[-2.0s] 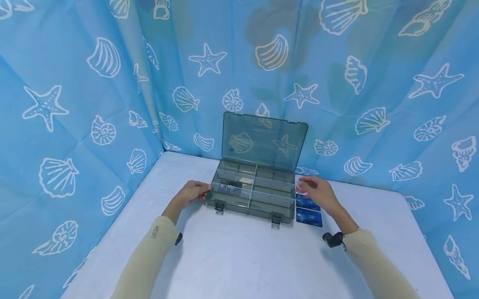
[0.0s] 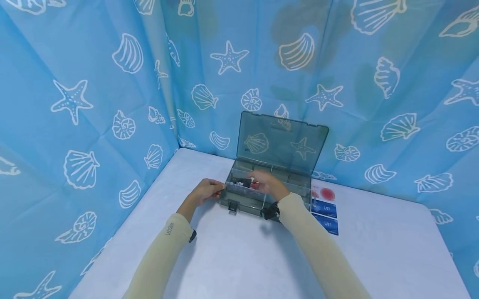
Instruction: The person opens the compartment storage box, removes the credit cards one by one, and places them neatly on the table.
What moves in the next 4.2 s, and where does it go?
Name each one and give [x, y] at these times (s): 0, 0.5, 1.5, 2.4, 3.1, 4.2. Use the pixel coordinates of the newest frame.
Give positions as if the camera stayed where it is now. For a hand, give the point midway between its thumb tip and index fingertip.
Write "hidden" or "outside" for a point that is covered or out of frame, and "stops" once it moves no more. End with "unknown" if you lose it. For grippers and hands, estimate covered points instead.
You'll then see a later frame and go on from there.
black VIP card: [239, 184] [240, 180] [325, 207] [323, 240] stops
right hand: [252, 175] [252, 177] [341, 204] [338, 235] [341, 239] [343, 237]

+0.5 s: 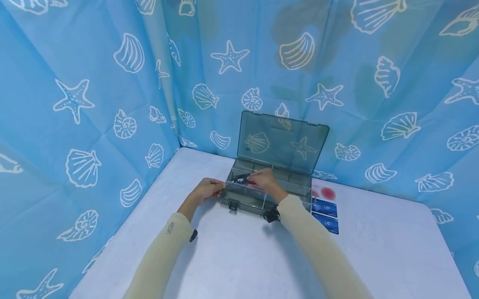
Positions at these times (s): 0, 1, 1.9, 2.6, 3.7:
black VIP card: [240, 179] [325, 207] [324, 239] stops
right hand: [252, 176] [341, 203] [339, 235] [342, 238] [343, 236]

